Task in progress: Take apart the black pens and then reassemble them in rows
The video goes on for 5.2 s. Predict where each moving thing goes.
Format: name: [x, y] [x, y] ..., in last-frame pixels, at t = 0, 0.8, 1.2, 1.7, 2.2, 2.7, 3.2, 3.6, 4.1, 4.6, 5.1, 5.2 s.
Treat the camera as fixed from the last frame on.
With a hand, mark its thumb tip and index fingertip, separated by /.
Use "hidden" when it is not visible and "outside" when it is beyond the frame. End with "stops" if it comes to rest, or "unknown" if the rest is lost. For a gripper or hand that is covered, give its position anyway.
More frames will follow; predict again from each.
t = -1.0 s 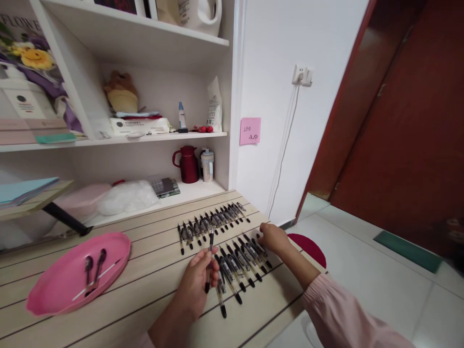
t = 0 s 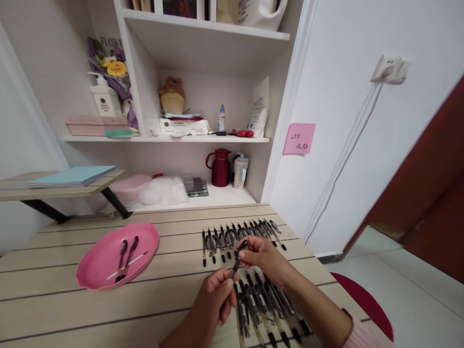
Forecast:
black gel pen: [234, 272] [176, 247] [117, 259] [127, 255] stops
clear and black pen cap: [242, 248] [185, 231] [123, 242] [132, 242] stops
black gel pen: [298, 296] [298, 296] [298, 296] [298, 296] [298, 296] [298, 296] [298, 296] [298, 296] [299, 295] [281, 292] [230, 316] [230, 319]
clear and black pen cap: hidden hidden [296, 287] [296, 287] [299, 284] [264, 299] [232, 287] [224, 291] [217, 294] hidden hidden hidden
left hand: [233, 279]/[237, 281] [175, 254]/[178, 250] [125, 256]/[123, 265] [137, 272]/[137, 262] [160, 299]/[161, 287] [254, 300]/[251, 289] [242, 280]/[241, 289] [231, 279]/[229, 280] [224, 283]/[224, 279] [251, 277]/[249, 275] [239, 287]/[239, 293] [239, 293]/[239, 298]
right hand: [237, 255]/[237, 250] [275, 258]/[269, 258] [307, 281]/[302, 281] [318, 290]/[318, 299] [307, 294]/[310, 303] [275, 312]/[282, 322] [317, 299]/[304, 292] [318, 303]/[309, 298] [313, 312]/[312, 315] [288, 303]/[295, 310] [264, 283]/[258, 281] [265, 277]/[260, 273]

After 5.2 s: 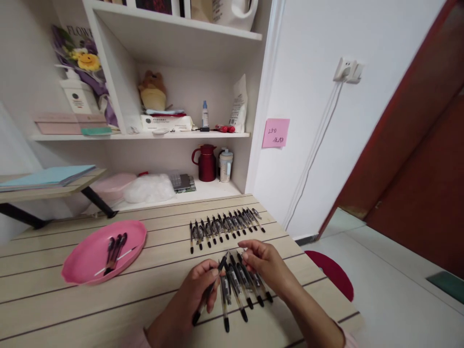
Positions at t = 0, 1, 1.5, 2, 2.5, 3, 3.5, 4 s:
black gel pen: [210, 288] [207, 284] [207, 286] [206, 287] [207, 286] [208, 282] [204, 279] [206, 272]
clear and black pen cap: hidden hidden hidden hidden hidden hidden [219, 259] [228, 247]
left hand: [219, 269]/[220, 274] [221, 279]/[222, 282] [219, 281]/[220, 285] [219, 280]/[221, 284] [219, 279]/[218, 281] [219, 279]/[218, 282] [211, 278]/[214, 254] [215, 274]/[217, 269]
right hand: [241, 253]/[239, 251] [231, 263]/[229, 257] [229, 263]/[228, 262] [229, 260]/[230, 263] [226, 262]/[227, 260] [224, 260]/[228, 262] [209, 276]/[206, 278] [238, 237]/[240, 235]

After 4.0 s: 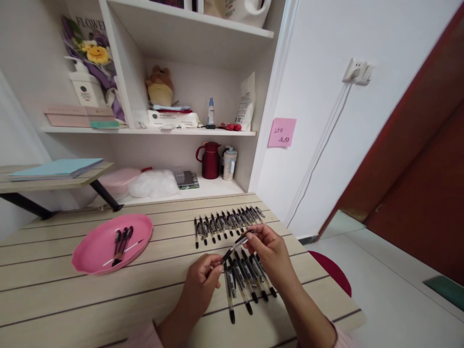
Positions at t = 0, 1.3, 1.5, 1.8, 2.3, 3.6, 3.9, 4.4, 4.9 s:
black gel pen: [221, 264] [146, 236] [105, 249] [108, 249] [115, 249] stops
clear and black pen cap: [241, 241] [156, 221] [113, 234] [114, 235] [116, 239] stops
black gel pen: [268, 270] [268, 270] [268, 270] [268, 270] [270, 267] [215, 282] [224, 288] stops
left hand: [223, 267]/[224, 263] [152, 239]/[152, 232] [118, 240]/[115, 237] [136, 235]/[133, 232] [182, 256]/[183, 248] [222, 285]/[224, 293] [227, 298]/[230, 307] [228, 299]/[231, 310] [229, 300]/[229, 313]
right hand: [248, 233]/[249, 231] [268, 258]/[265, 254] [280, 267]/[276, 265] [285, 273]/[285, 279] [284, 283]/[285, 291] [280, 271]/[274, 263] [251, 264]/[250, 257] [238, 273]/[238, 260] [236, 277]/[234, 273]

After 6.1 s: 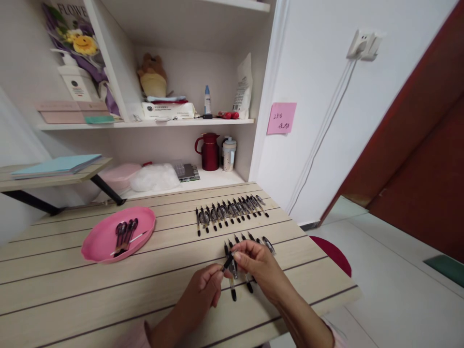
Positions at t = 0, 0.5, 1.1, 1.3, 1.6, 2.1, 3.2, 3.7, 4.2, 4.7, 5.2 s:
black gel pen: [223, 271] [223, 271] [221, 276] [221, 277] [221, 278] [221, 277] [224, 273] [226, 274] [226, 271] [221, 272] [191, 253]
clear and black pen cap: [268, 245] [268, 245] [268, 245] [268, 245] [268, 245] [268, 245] [268, 239] [257, 238] [240, 251] [231, 256] [196, 239]
left hand: [226, 274]/[230, 283] [226, 273]/[230, 282] [219, 272]/[231, 289] [220, 272]/[231, 288] [220, 273]/[230, 288] [220, 272]/[230, 287] [222, 271]/[231, 285] [225, 274]/[233, 288] [224, 273]/[233, 286] [221, 273]/[228, 284] [188, 259]/[195, 260]
right hand: [234, 255]/[234, 254] [233, 252]/[232, 257] [233, 254]/[229, 254] [233, 256]/[231, 254] [232, 256]/[231, 254] [231, 257]/[231, 257] [271, 244]/[270, 237] [256, 237]/[257, 232] [236, 252]/[239, 247] [225, 259]/[226, 257] [233, 263]/[230, 248]

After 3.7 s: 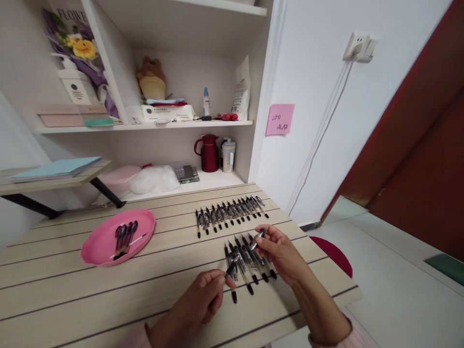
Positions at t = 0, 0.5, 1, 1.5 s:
black gel pen: [226, 276] [226, 273] [222, 274] [191, 256]
clear and black pen cap: [257, 240] [240, 252] [231, 258] [196, 240]
left hand: [225, 276]/[233, 290] [224, 275]/[233, 288] [221, 275]/[228, 286] [188, 262]/[195, 262]
right hand: [256, 238]/[257, 233] [236, 254]/[239, 249] [225, 261]/[226, 259] [233, 265]/[230, 249]

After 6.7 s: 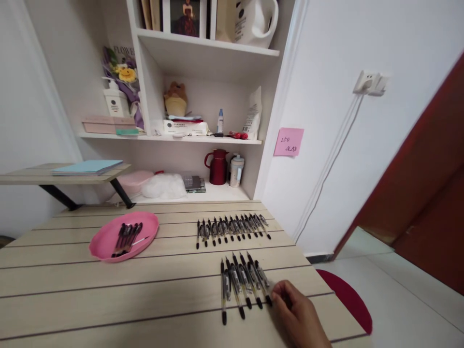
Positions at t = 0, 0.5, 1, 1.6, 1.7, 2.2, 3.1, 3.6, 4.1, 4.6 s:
black gel pen: [261, 279] [257, 277] [252, 262] [234, 263] [236, 266] [238, 269] stops
right hand: [276, 294]/[277, 301] [276, 298]/[272, 298] [271, 285]/[280, 293] [283, 290]/[275, 277] [284, 283]/[275, 275] [256, 240]/[255, 239] [251, 249]/[252, 253] stops

